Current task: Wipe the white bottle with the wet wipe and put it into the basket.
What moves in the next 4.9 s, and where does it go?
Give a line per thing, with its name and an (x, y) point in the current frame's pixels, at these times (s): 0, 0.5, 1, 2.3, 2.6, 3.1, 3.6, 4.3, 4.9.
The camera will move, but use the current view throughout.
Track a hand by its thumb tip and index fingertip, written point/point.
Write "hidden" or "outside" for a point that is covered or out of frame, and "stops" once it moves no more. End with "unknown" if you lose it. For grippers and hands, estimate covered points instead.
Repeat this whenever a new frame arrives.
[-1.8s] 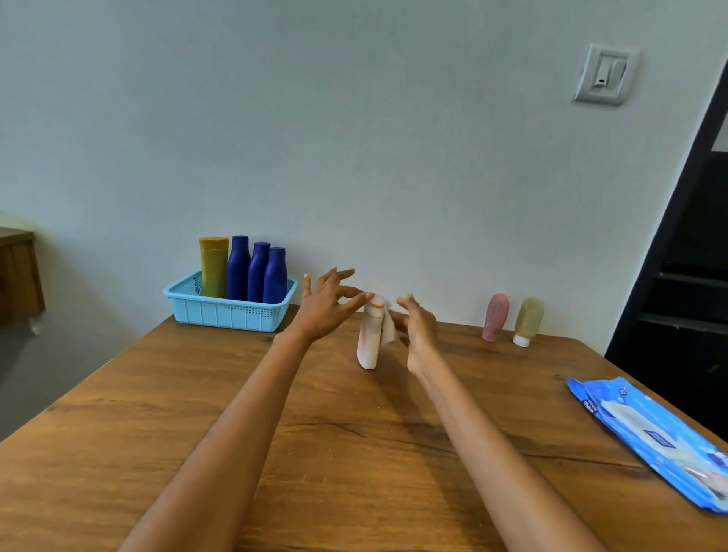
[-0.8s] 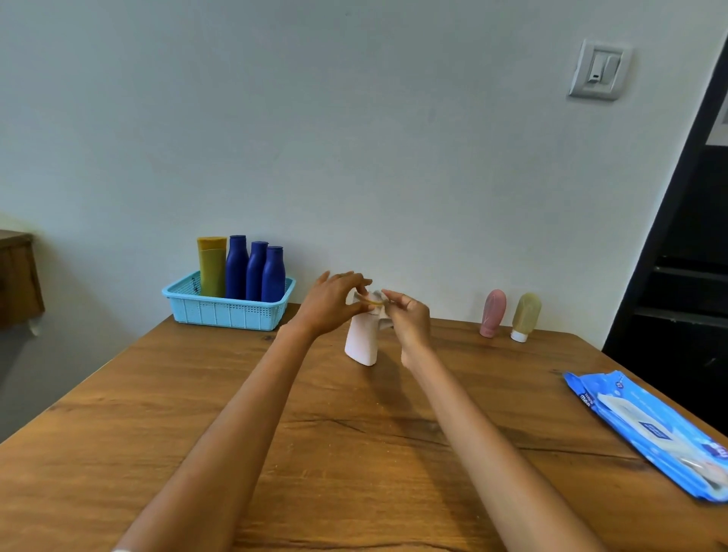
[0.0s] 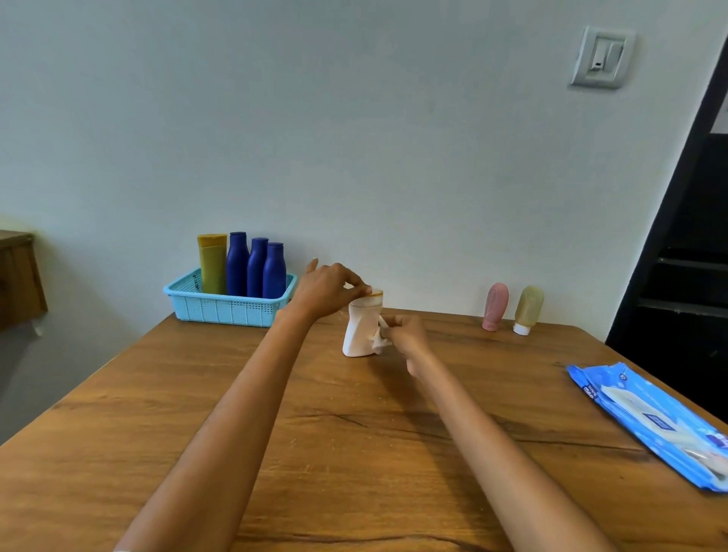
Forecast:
white wet wipe: (379, 333) (372, 325) (368, 333) (354, 352) (377, 320) (371, 343) (365, 346) (377, 311) (366, 303)
left hand: (369, 283)/(361, 283) (364, 288)/(366, 283) (363, 288)/(365, 283) (365, 286)/(364, 283) (365, 286)/(364, 283) (366, 286)/(365, 283) (365, 286)/(364, 283) (370, 298)/(361, 280) (367, 291)/(348, 294)
right hand: (380, 332)/(376, 325) (378, 315)/(383, 317) (370, 316)/(378, 320) (350, 334)/(360, 335) (383, 304)/(388, 313) (378, 326)/(378, 324) (365, 328)/(376, 329) (387, 298)/(386, 293) (370, 296)/(366, 293)

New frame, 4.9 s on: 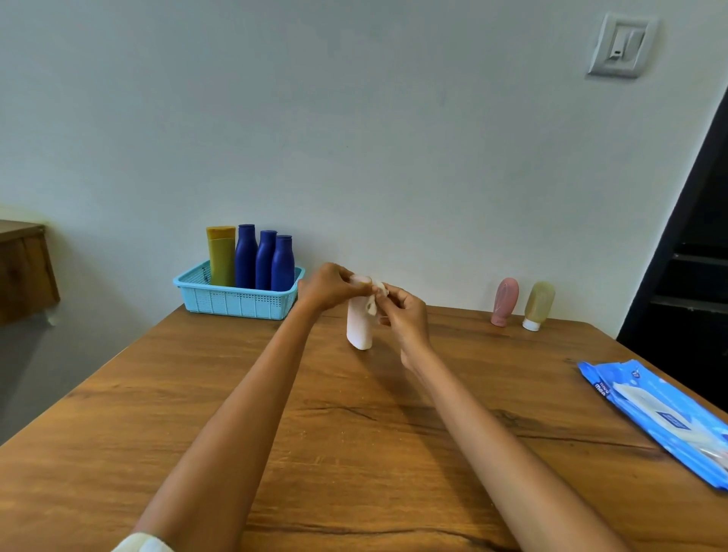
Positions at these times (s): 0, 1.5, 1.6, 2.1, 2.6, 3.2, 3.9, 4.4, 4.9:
white bottle: (359, 316) (381, 292) (379, 285) (379, 286) (386, 300) (382, 289) (328, 266) (210, 252) (218, 266)
white wet wipe: (375, 297) (399, 285) (397, 283) (393, 279) (401, 294) (401, 299) (353, 263) (261, 242) (256, 247)
left hand: (377, 285)/(357, 288) (394, 265)/(376, 253) (392, 259)/(374, 245) (393, 267)/(376, 249) (402, 280)/(387, 264) (387, 269)/(376, 254) (343, 241)/(325, 227) (221, 224)/(196, 219) (236, 248)/(196, 248)
right hand: (379, 290)/(375, 286) (403, 266)/(388, 268) (409, 267)/(389, 274) (401, 265)/(388, 254) (404, 278)/(390, 277) (400, 292)/(388, 287) (352, 256)/(343, 252) (255, 232)/(257, 238) (254, 236)/(257, 240)

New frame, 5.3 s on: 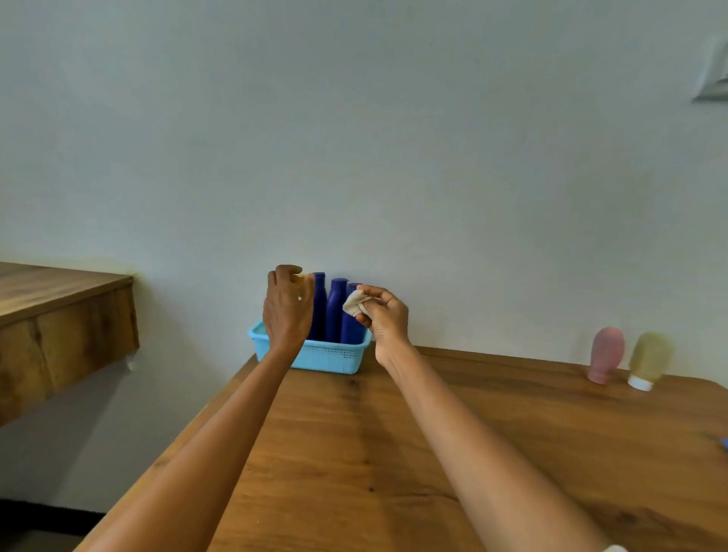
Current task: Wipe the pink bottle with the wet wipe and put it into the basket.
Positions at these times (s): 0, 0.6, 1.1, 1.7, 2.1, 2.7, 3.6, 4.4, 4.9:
white wet wipe: (355, 303) (569, 310) (638, 310) (584, 259) (498, 244) (484, 248) (502, 260) (521, 224) (533, 230)
pink bottle: (605, 355) (605, 355) (603, 349) (518, 282) (448, 249) (466, 233) (496, 257) (510, 272) (507, 275)
left hand: (307, 274)/(296, 270) (565, 361)/(539, 343) (619, 371)/(586, 351) (536, 288)/(534, 287) (460, 251)/(465, 249) (488, 250)/(495, 252) (512, 268)/(519, 268) (526, 282)/(528, 287) (519, 286)/(518, 288)
right hand: (360, 302)/(357, 288) (578, 308)/(574, 294) (646, 310)/(641, 294) (593, 270)/(592, 244) (520, 237)/(510, 223) (483, 241)/(492, 231) (501, 257)/(506, 231) (525, 236)/(520, 221) (544, 243)/(539, 216)

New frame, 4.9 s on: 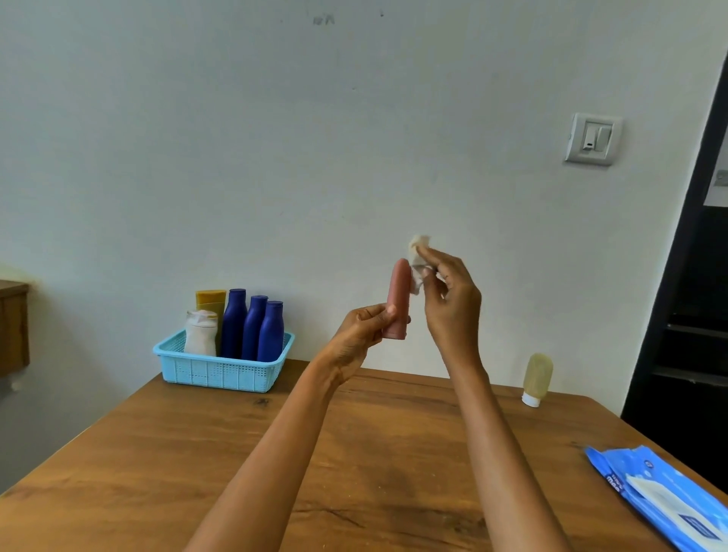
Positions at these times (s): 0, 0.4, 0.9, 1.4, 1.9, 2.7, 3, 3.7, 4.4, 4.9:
white wet wipe: (419, 259) (394, 317) (399, 292) (410, 279) (410, 314) (397, 323) (425, 295) (417, 309) (446, 308) (399, 301)
pink bottle: (398, 298) (385, 291) (390, 304) (403, 312) (387, 304) (386, 297) (398, 314) (394, 300) (422, 298) (390, 283)
left hand: (405, 308)/(410, 310) (385, 298)/(393, 303) (398, 311)/(390, 305) (401, 312)/(414, 323) (384, 310)/(395, 319) (386, 302)/(396, 313) (392, 313)/(413, 331) (401, 308)/(386, 306) (406, 316)/(414, 310) (392, 305)/(385, 293)
right hand: (427, 271)/(424, 248) (405, 305)/(394, 307) (407, 307)/(401, 283) (414, 298)/(409, 272) (430, 306)/(417, 318) (395, 313)/(395, 325) (431, 293)/(427, 291) (423, 297)/(415, 306) (433, 296)/(434, 299) (402, 303)/(397, 303)

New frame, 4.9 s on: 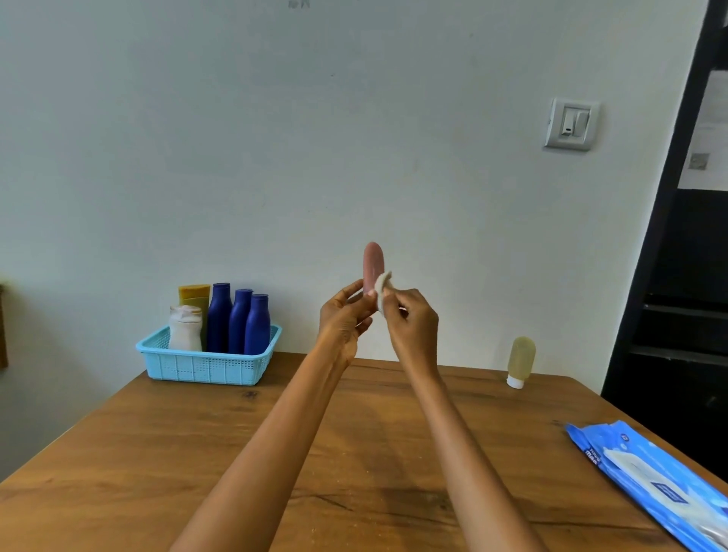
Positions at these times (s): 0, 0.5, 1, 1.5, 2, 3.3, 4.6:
white wet wipe: (382, 289) (409, 285) (406, 280) (430, 276) (396, 295) (391, 293) (443, 291)
pink bottle: (373, 272) (402, 295) (394, 296) (407, 304) (389, 302) (384, 303) (398, 301)
left hand: (376, 294)/(369, 282) (402, 314)/(402, 303) (392, 312)/(393, 305) (399, 320)/(402, 315) (391, 319)/(385, 310) (389, 314)/(365, 298) (387, 320)/(395, 321)
right hand: (386, 291)/(380, 291) (411, 285)/(415, 278) (405, 289)/(403, 278) (431, 285)/(432, 266) (400, 308)/(390, 290) (394, 301)/(389, 279) (446, 293)/(457, 279)

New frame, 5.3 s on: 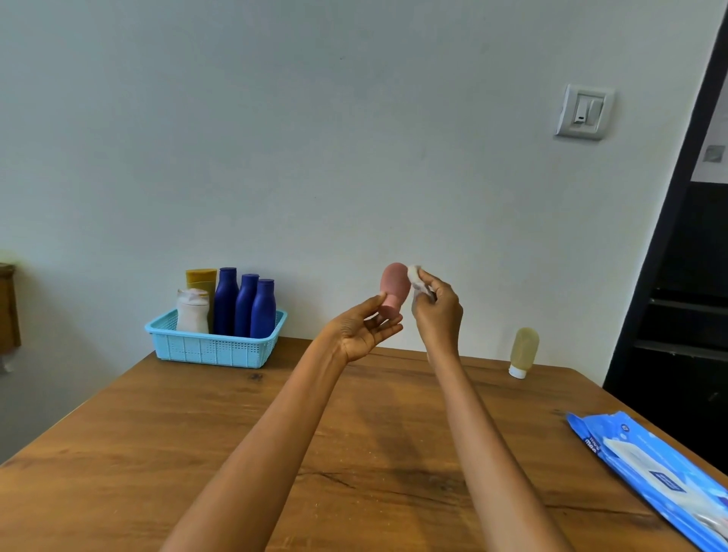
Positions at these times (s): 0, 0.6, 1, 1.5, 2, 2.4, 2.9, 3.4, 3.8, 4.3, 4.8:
white wet wipe: (419, 282) (404, 286) (388, 294) (429, 284) (402, 310) (390, 316) (402, 316) (407, 281) (409, 309) (392, 298) (420, 288)
pink bottle: (394, 289) (383, 288) (381, 297) (407, 307) (388, 282) (379, 272) (379, 276) (395, 288) (379, 273) (383, 291) (404, 305)
left hand: (390, 298)/(392, 306) (382, 301)/(383, 307) (384, 308)/(385, 309) (408, 329)/(390, 310) (392, 304)/(368, 286) (391, 298)/(363, 275) (395, 302)/(359, 266) (410, 317)/(398, 297) (393, 299)/(366, 275) (396, 314)/(377, 296) (411, 328)/(385, 293)
right hand: (420, 289)/(417, 270) (411, 283)/(408, 272) (388, 293)/(387, 289) (425, 288)/(428, 272) (405, 294)/(394, 296) (391, 293)/(384, 305) (398, 292)/(397, 307) (414, 281)/(409, 264) (415, 291)/(404, 296) (398, 298)/(393, 283) (426, 294)/(421, 272)

